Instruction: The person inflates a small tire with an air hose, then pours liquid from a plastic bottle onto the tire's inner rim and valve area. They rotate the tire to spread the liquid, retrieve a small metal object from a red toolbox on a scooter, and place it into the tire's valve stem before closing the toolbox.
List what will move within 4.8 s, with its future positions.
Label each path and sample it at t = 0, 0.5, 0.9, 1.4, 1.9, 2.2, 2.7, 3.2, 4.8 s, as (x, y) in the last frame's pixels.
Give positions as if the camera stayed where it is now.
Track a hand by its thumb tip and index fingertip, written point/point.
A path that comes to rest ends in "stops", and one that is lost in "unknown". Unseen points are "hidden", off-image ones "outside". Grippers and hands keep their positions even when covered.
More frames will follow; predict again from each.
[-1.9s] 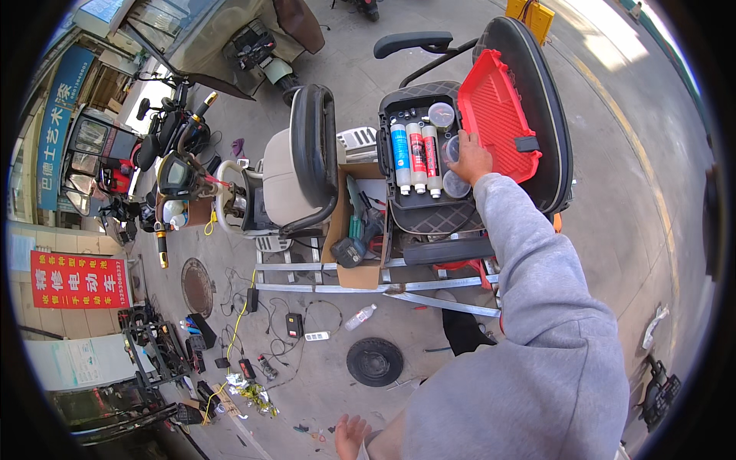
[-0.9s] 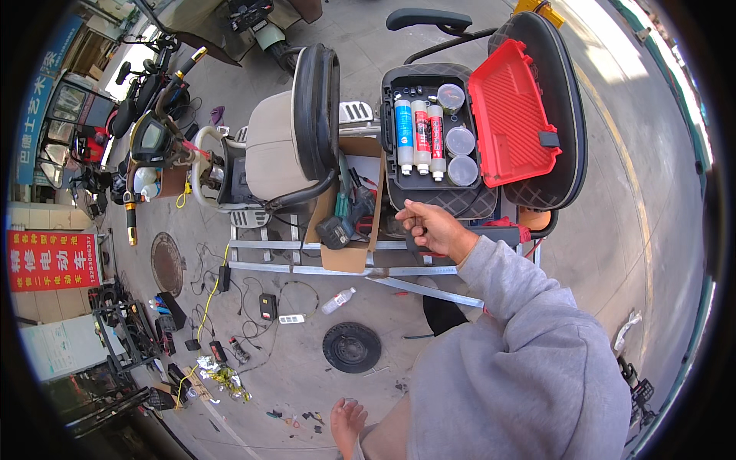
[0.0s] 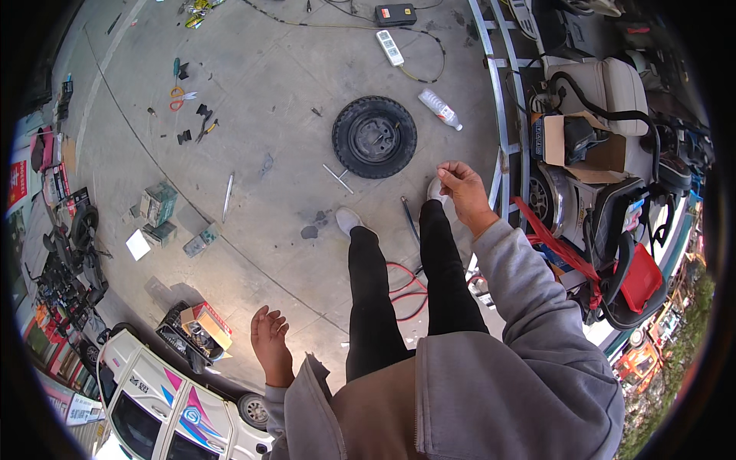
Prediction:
small valve cap: (439, 169) (405, 122) (402, 122) (401, 123) (401, 123) (401, 125) hidden hidden (401, 122)
left hand: (265, 316)/(268, 307) (294, 250)/(296, 244) (270, 232)/(269, 224) (283, 230)/(285, 222) (284, 232)/(286, 224) (286, 229)/(288, 221) stops
right hand: (440, 169)/(438, 169) (408, 123)/(407, 120) (403, 123)/(401, 120) (403, 124)/(400, 121) (405, 123)/(401, 122) (405, 123)/(402, 122) (401, 119)/(395, 103) (397, 115)/(404, 100) (405, 123)/(400, 118)

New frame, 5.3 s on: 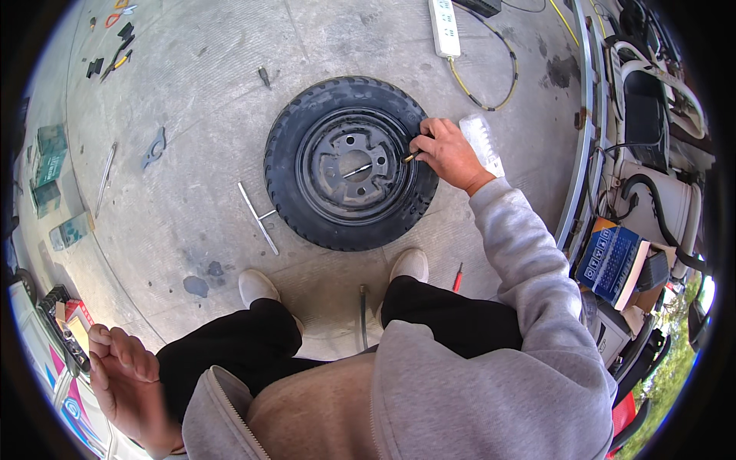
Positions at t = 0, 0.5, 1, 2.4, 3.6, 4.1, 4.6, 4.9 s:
small black tire on rim: (352, 163) (352, 163) (352, 163) (352, 163) (358, 164) (343, 155) (335, 134) (408, 15)
right hand: (420, 159)/(416, 148) (415, 162)/(414, 150) (415, 162)/(412, 149) (406, 168)/(412, 155) (418, 180)/(425, 170) (410, 164)/(408, 142) (437, 199)/(467, 94) (509, 105)/(586, 15)

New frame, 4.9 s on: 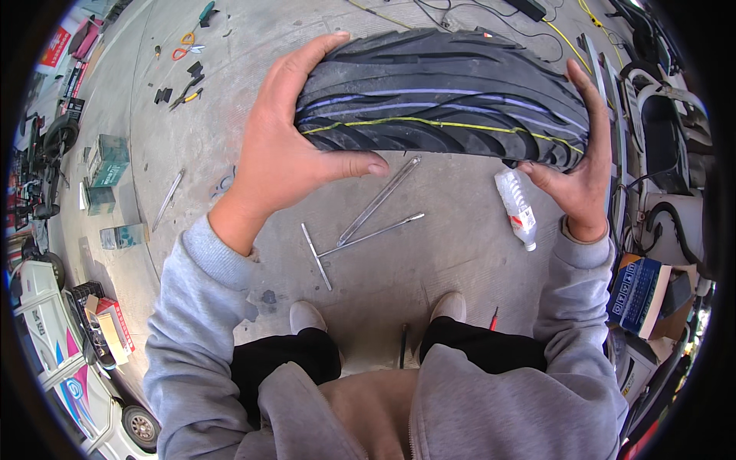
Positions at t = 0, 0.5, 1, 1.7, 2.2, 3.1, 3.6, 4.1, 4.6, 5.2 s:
small black tire on rim: (443, 101) (394, 118) (339, 161) (330, 152) (332, 151) (349, 138) (346, 141) (343, 141) (346, 140) (353, 151)
metal T-handle wrench: (362, 238) (362, 238) (362, 238) (362, 238) (362, 238) (362, 238) (357, 256) (451, 200) (452, 186) (545, 206)
flat steel tire levers: (379, 201) (379, 201) (379, 201) (377, 208) (422, 250) (370, 245) (365, 263) (450, 224) (446, 205) (505, 226)
left hand: (368, 170)/(330, 46) (347, 154)/(308, 96) (297, 218)/(249, 148) (292, 206)/(239, 158) (294, 205)/(240, 154) (314, 184)/(261, 124) (313, 188)/(258, 129) (309, 183)/(256, 130) (317, 192)/(265, 119) (314, 203)/(289, 124)
right hand: (518, 159)/(571, 72) (444, 132)/(471, 64) (396, 169)/(405, 89) (404, 194)/(400, 188) (455, 239)/(463, 232) (394, 243)/(386, 234) (394, 268)/(398, 263) (459, 254)/(465, 256) (453, 232)/(459, 246) (505, 264)/(493, 284)

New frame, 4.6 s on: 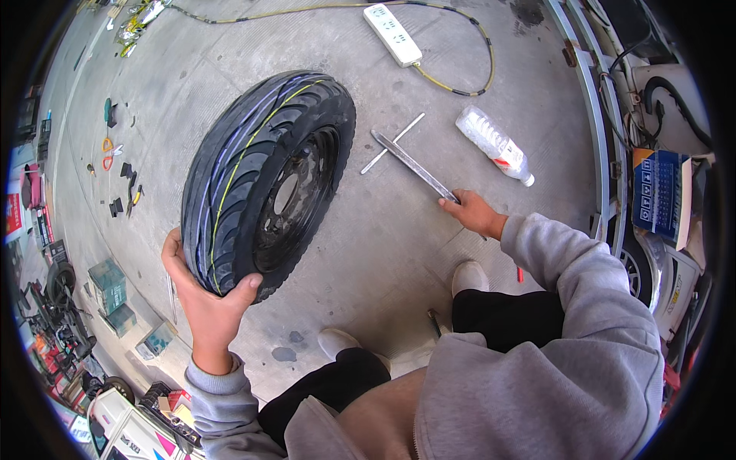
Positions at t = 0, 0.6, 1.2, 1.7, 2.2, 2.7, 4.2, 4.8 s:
small black tire on rim: (269, 184) (285, 187) (582, 410) hidden hidden hidden hidden hidden
metal T-handle wrench: (412, 160) (536, 145) hidden hidden hidden hidden hidden hidden
flat steel tire levers: (421, 172) (490, 177) (607, 415) hidden hidden (704, 264) hidden hidden
left hand: (258, 273)/(179, 224) (264, 278)/(201, 216) unknown
right hand: (438, 201)/(452, 209) (503, 226)/(500, 248) outside unknown

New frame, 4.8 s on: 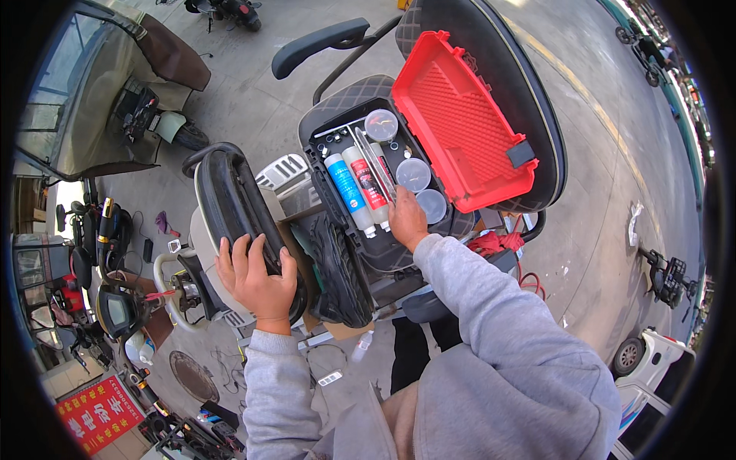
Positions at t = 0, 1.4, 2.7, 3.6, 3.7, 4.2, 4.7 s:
red-lidded plastic toolbox: (462, 122) (373, 177) (394, 163) stops
left hand: (280, 253)/(263, 239) (280, 247)/(263, 234) (378, 221)/(374, 230) (361, 238)/(370, 233) (362, 236)/(367, 232) (374, 233)/(371, 235) (389, 232)/(370, 236)
right hand: (391, 202)/(396, 190) (423, 232)/(425, 195) (410, 141)/(422, 124) (406, 149)/(424, 127) (406, 149)/(424, 127) (403, 151)/(424, 131) (411, 152)/(430, 122)

